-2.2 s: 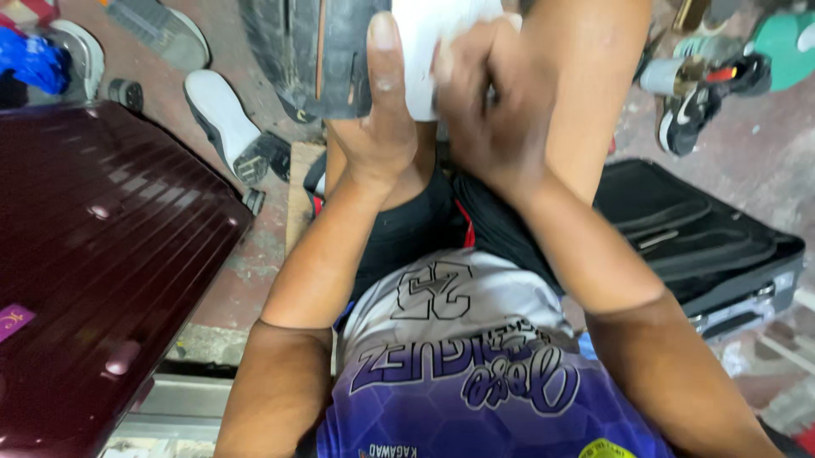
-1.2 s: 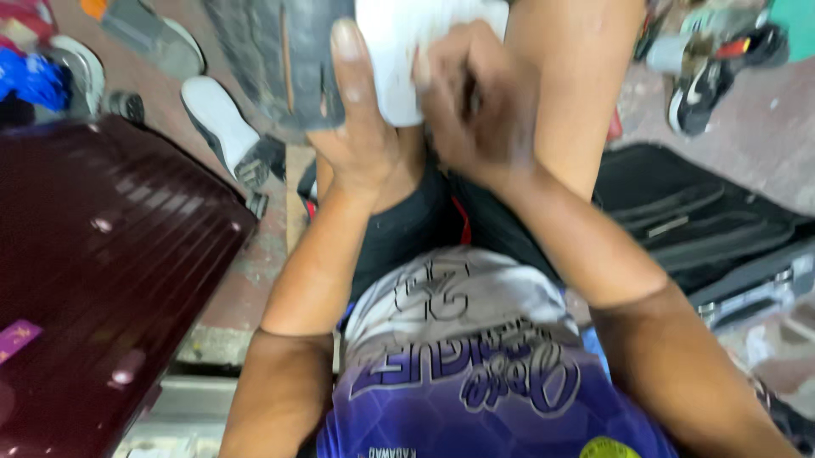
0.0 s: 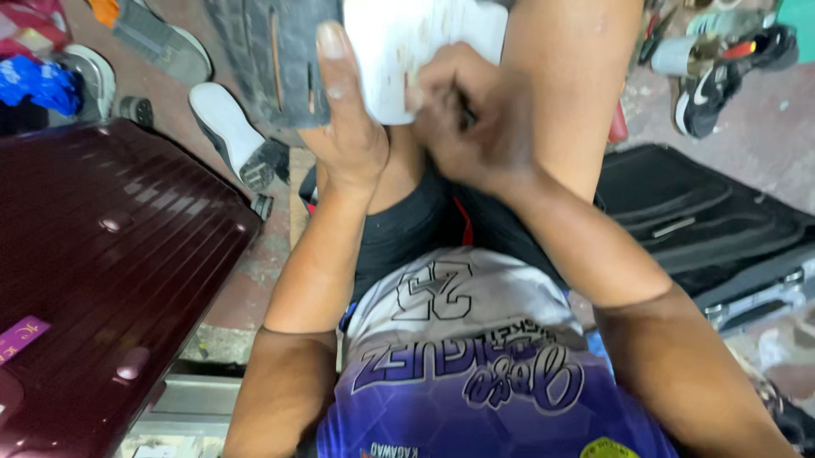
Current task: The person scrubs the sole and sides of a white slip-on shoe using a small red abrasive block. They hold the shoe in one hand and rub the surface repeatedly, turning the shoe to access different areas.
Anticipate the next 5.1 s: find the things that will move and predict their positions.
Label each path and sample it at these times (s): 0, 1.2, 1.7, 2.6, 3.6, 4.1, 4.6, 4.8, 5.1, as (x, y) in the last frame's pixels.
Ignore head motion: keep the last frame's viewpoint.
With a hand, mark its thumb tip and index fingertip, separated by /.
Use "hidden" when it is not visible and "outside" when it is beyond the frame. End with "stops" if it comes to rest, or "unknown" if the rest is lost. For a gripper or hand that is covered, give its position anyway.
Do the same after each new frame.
white shoe with peeled-back gray outsole: (405, 36) (389, 44) (402, 46) (393, 58) (390, 53) (377, 57) (383, 61) (386, 64) (389, 71)
small red abrasive block: (409, 83) (403, 64) hidden hidden hidden (512, 35) (483, 33) (484, 37) (485, 42)
left hand: (332, 52)/(356, 30) (344, 61)/(354, 29) (341, 58)/(367, 43) (343, 54)/(351, 23) (374, 66)/(340, 37) (248, 70)/(286, 26) (338, 80)/(289, 38) (330, 76)/(292, 41) (318, 89)/(297, 54)
right hand: (421, 85)/(432, 93) (413, 71)/(424, 87) (414, 68)/(423, 80) (422, 57)/(442, 68) (414, 62)/(422, 66) (544, 0)/(525, 27) (504, 19)/(500, 38) stops

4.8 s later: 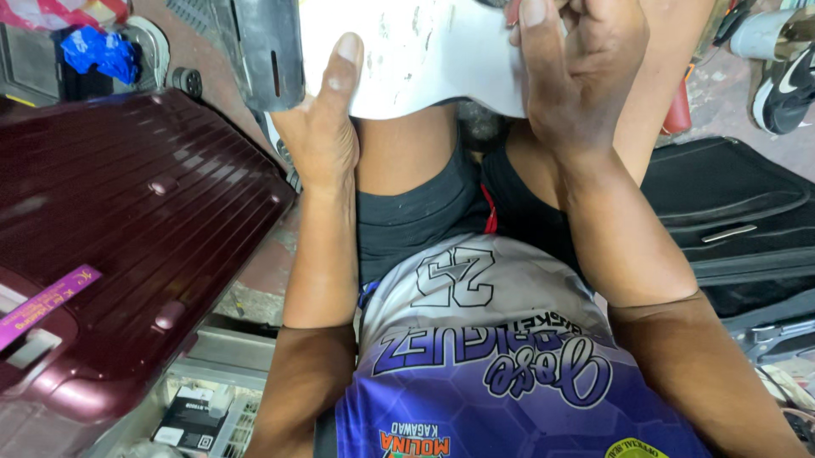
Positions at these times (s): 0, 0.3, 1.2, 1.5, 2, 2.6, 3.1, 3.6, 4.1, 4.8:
white shoe with peeled-back gray outsole: (407, 41) (410, 48) (402, 27) (399, 24) (400, 34) (399, 22) (403, 29) (401, 33) (401, 39) (406, 38)
small red abrasive block: (512, 13) (512, 18) hidden hidden hidden (410, 43) (411, 46) hidden hidden hidden
left hand: (352, 52)/(316, 15) (339, 65)/(321, 29) (355, 33)/(351, 23) (359, 33)/(342, 14) (370, 33)/(359, 20) (364, 32)/(348, 8) (365, 38)/(359, 23) (361, 37)/(345, 10) (366, 35)/(347, 2) (365, 39)/(355, 22)
right hand: outside/(526, 21) outside/(525, 14) (419, 38)/(430, 55) (416, 31)/(428, 49) (422, 35)/(438, 47) (419, 37)/(435, 51) (419, 46)/(432, 61) (440, 32)/(456, 56) (434, 38)/(443, 51) (439, 36)/(441, 45)

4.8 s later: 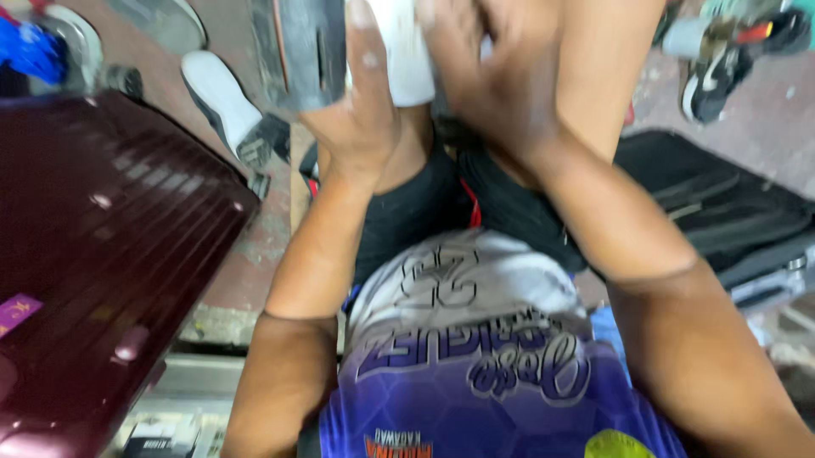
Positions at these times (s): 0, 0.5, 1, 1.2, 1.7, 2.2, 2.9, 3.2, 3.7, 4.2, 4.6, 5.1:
white shoe with peeled-back gray outsole: (402, 25) (400, 19) (399, 16) (400, 11) (409, 26) (404, 22) (407, 36) (409, 34) (404, 18) (400, 51) (418, 46) (450, 48)
small red abrasive block: hidden hidden hidden (412, 34) (418, 35) (423, 36) (428, 23) (431, 16) (397, 82) (516, 1) outside (569, 23)
left hand: (360, 26)/(347, 7) (358, 20)/outside (355, 19)/outside (355, 24)/(337, 2) (356, 22)/outside (352, 24)/outside (358, 23)/(347, 3) (360, 37)/(346, 9) (337, 32)/(323, 1) (357, 60)/(308, 19) (367, 48)/(314, 11) (314, 112)/(313, 125)
right hand: (440, 22)/(441, 33) (424, 13)/(438, 35) (415, 23)/(433, 48) (414, 37)/(429, 48) outside/(474, 17) (434, 38)/(447, 52) (431, 33)/(449, 62) (440, 13)/(453, 36) (403, 90)/(420, 99) outside/(528, 10) outside/(539, 8) (587, 15)/(574, 27)

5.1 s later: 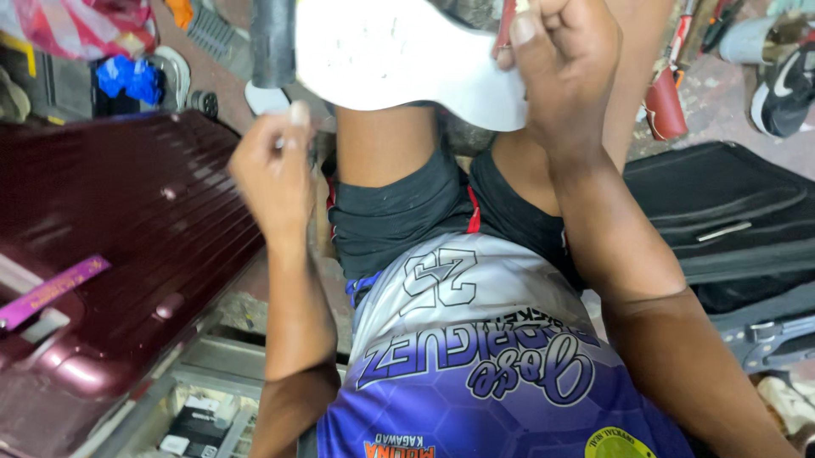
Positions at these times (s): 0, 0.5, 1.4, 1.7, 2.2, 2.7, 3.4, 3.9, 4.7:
white shoe with peeled-back gray outsole: (401, 53) (427, 59) outside outside (552, 29) (564, 26) (553, 25) (527, 34) (557, 35)
small red abrasive block: (507, 25) (530, 49) outside (632, 2) (530, 57) (537, 55) (533, 56) hidden hidden
left hand: (302, 113)/(305, 125) (372, 125)/outside (412, 85)/outside (473, 85)/outside (503, 76)/outside (521, 107)/outside (514, 96)/outside (505, 93)/outside (528, 112)/outside
right hand: (519, 16)/(516, 29) (554, 46)/(535, 62) outside outside/(659, 11) (536, 75)/(540, 72) (541, 51)/(549, 59) (534, 55)/(543, 64) (531, 35)/(544, 46) (615, 13)/(616, 28)

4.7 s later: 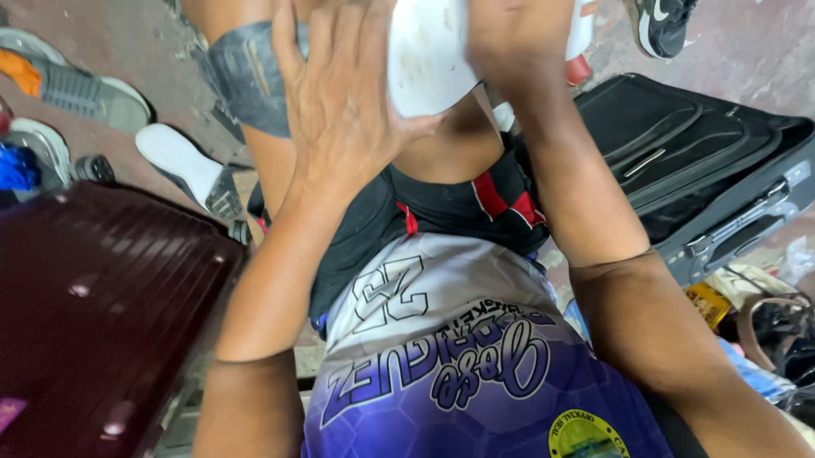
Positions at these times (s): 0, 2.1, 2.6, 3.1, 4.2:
white shoe with peeled-back gray outsole: (439, 32) (432, 41) (473, 30) (465, 31) (401, 57)
left hand: (435, 113)/outside (439, 105)/(386, 1) (443, 119)/(448, 23) (435, 116)/outside (417, 113)/(379, 16)

